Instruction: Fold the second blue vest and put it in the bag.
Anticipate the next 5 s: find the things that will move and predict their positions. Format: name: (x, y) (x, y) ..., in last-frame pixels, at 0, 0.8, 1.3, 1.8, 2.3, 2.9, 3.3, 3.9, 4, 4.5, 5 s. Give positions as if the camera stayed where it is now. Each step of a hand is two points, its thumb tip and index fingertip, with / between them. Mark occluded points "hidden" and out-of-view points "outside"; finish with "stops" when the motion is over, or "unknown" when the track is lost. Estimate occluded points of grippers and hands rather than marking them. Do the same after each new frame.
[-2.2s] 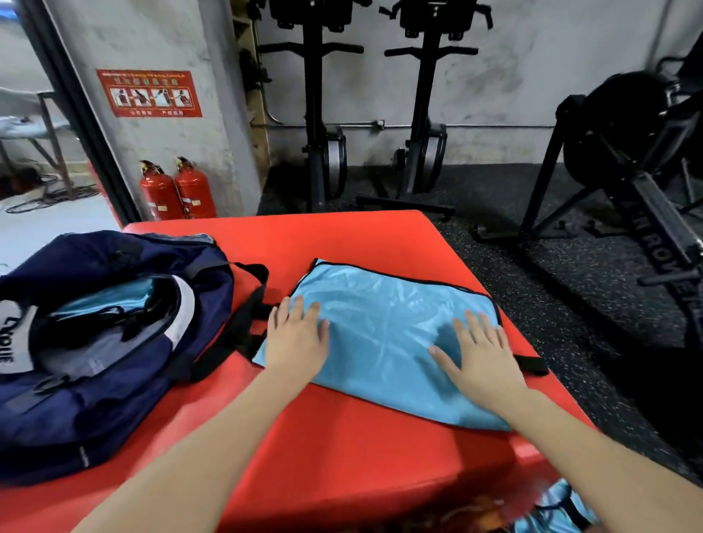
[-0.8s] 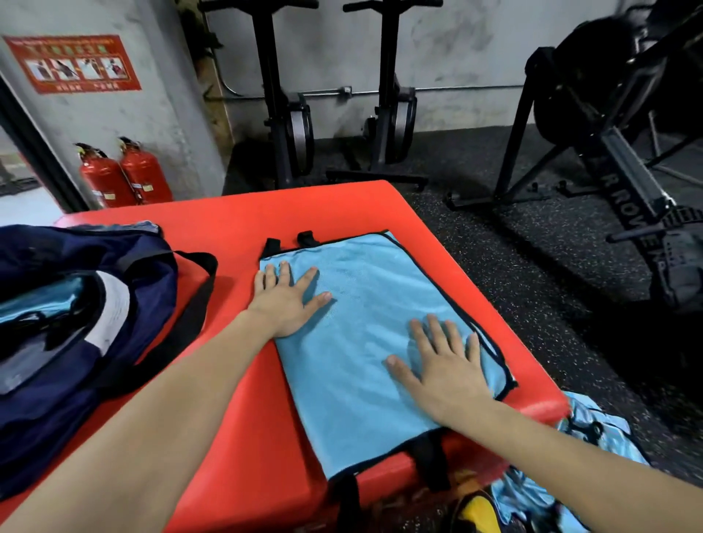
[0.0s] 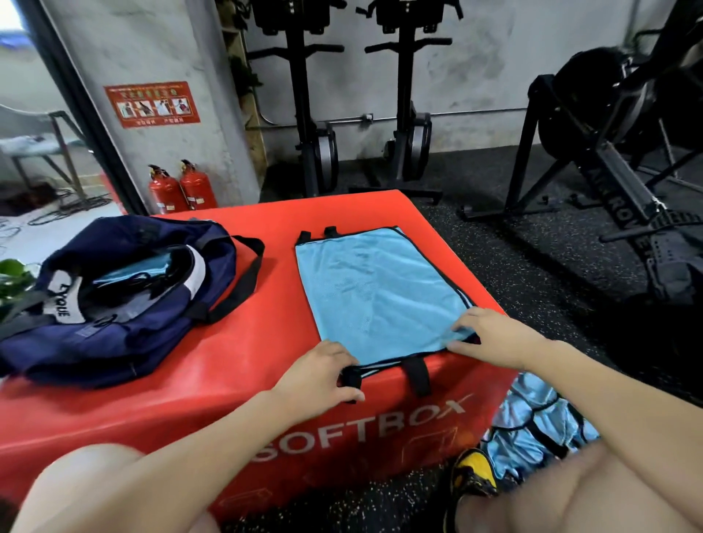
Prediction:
light blue vest with black trim: (376, 297) (367, 304) (361, 315) (361, 321) (355, 321) (349, 320) (347, 317) (347, 320) (348, 320) (349, 317) (351, 311)
left hand: (367, 395)/(360, 362) (312, 344)/(304, 342) (291, 280)/(287, 276) (304, 282)/(302, 270) (310, 286)/(307, 278) (314, 300)/(313, 290) (302, 275)/(300, 259) (309, 287)/(310, 271) (310, 286)/(310, 271) (311, 285)/(308, 270) (343, 314)/(323, 297)
right hand: (446, 347)/(453, 334) (465, 355)/(464, 350) (428, 279)/(427, 278) (409, 279)/(422, 284) (382, 280)/(388, 281) (362, 290)/(347, 276) (351, 263)/(360, 272) (353, 284)/(348, 276) (358, 279)/(356, 269) (359, 270)/(364, 270) (361, 285)/(366, 273)

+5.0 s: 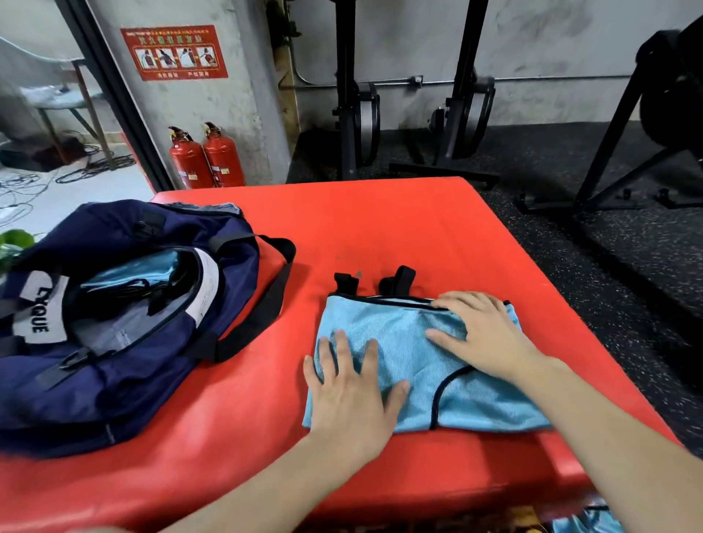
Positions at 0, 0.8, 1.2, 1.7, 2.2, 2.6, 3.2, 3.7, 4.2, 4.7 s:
light blue vest with black trim: (411, 366) (415, 364) (405, 362) (403, 368) (418, 408) (448, 433) (428, 369) (424, 365) (424, 361) (422, 372)
left hand: (405, 382)/(372, 338) (396, 345)/(364, 312) (380, 327)/(356, 299) (406, 476)/(391, 424) (361, 520)/(378, 485) (371, 479)/(382, 476) (371, 321)/(371, 321) (352, 317)/(351, 306) (376, 350)/(383, 340) (396, 457)/(400, 412)
right hand: (428, 330)/(431, 305) (473, 357)/(477, 343) (463, 404)/(479, 392) (454, 490)/(443, 420) (507, 520)/(480, 488) (554, 486)/(550, 471) (468, 317)/(491, 335) (461, 312)/(472, 300) (445, 377)/(469, 384) (434, 425)/(431, 392)

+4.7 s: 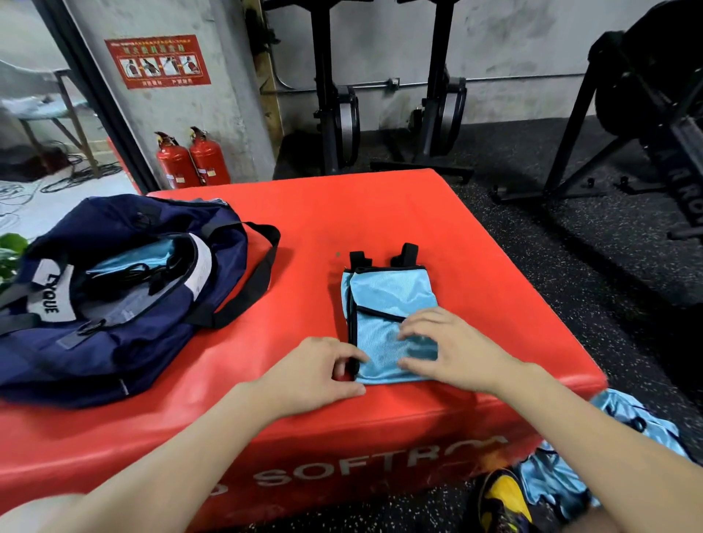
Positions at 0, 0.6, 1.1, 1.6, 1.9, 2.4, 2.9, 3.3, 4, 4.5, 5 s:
light blue vest with black trim: (388, 322) (390, 311) (410, 332) (401, 328) (406, 329) (379, 316) (387, 329) (369, 331) (227, 300) (87, 253) (132, 297)
left hand: (367, 389)/(371, 357) (366, 346)/(368, 333) (379, 317)/(368, 321) (369, 313)/(354, 292) (376, 317)/(393, 316) (379, 319)/(362, 323) (367, 322)/(367, 311) (348, 322)/(358, 305) (188, 304)/(194, 275) (50, 267)/(59, 243) (103, 318)/(99, 291)
right hand: (398, 362)/(398, 340) (403, 379)/(404, 346) (446, 329)/(444, 323) (426, 306)/(439, 306) (426, 302)/(446, 305) (406, 319)/(431, 311) (387, 337)/(400, 332) (384, 331)/(372, 315) (262, 307)/(260, 284) (134, 257)/(125, 252) (159, 305)/(180, 295)

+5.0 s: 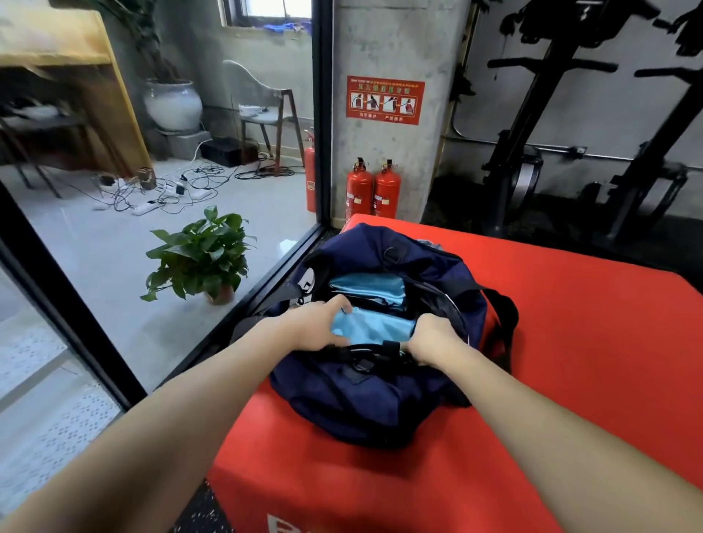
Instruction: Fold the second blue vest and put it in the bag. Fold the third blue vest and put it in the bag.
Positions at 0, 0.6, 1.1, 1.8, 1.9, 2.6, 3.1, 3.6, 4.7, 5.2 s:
left hand: (350, 342)/(345, 312) (351, 326)/(358, 294) (345, 326)/(343, 289) (311, 314)/(323, 297) (339, 321)/(351, 302) outside outside outside outside unknown
right hand: (396, 347)/(414, 343) (398, 327)/(412, 338) (388, 334)/(411, 331) (435, 358)/(435, 353) (481, 373)/(475, 363) outside outside outside outside unknown

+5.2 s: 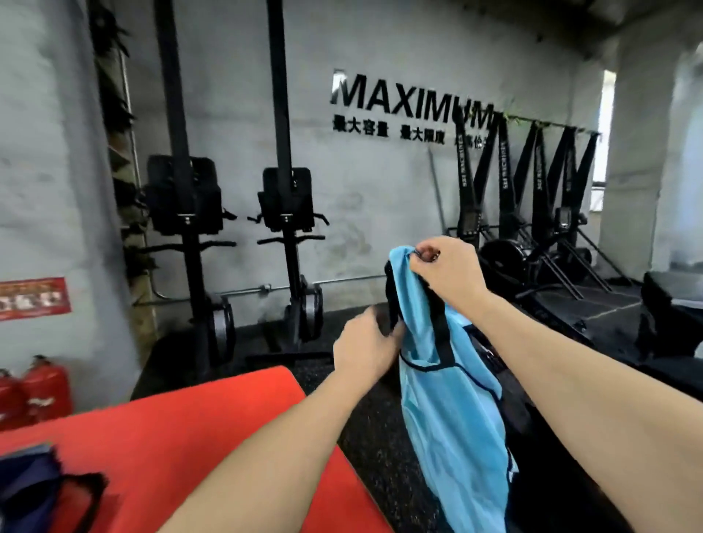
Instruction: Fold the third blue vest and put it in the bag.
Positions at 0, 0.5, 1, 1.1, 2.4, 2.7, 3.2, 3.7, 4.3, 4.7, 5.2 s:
light blue vest with black trim: (448, 396) (247, 358) outside outside outside (153, 525) (163, 509) (156, 470) (134, 365) (129, 328) (174, 363)
left hand: (407, 321)/(386, 323) (205, 276)/(196, 274) (127, 528)/(129, 511) outside/(136, 530) outside outside outside (5, 457)/(21, 439) outside outside (34, 223)/(51, 226)
right hand: (413, 259)/(424, 267) (252, 207)/(255, 211) (185, 486)/(187, 463) (189, 519)/(190, 494) outside (159, 527)/(155, 518) (196, 502)/(190, 493) (206, 409)/(210, 421) (225, 210)/(226, 221) (229, 163)/(235, 180) (238, 230)/(244, 240)

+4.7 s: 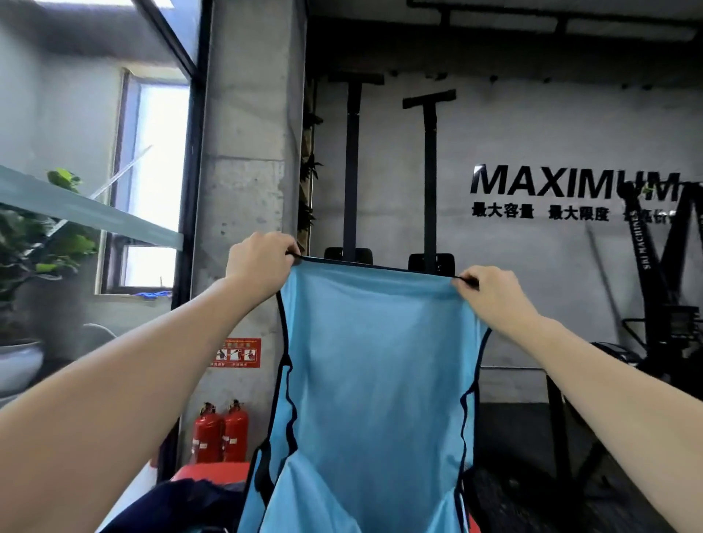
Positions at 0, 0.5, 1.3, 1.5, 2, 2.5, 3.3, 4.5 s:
light blue vest with black trim: (373, 412) (373, 441) outside outside outside outside outside outside
left hand: (288, 249)/(297, 251) (301, 313)/(306, 315) outside outside outside outside outside outside
right hand: (457, 281)/(460, 294) (435, 327)/(438, 336) outside outside outside outside outside outside

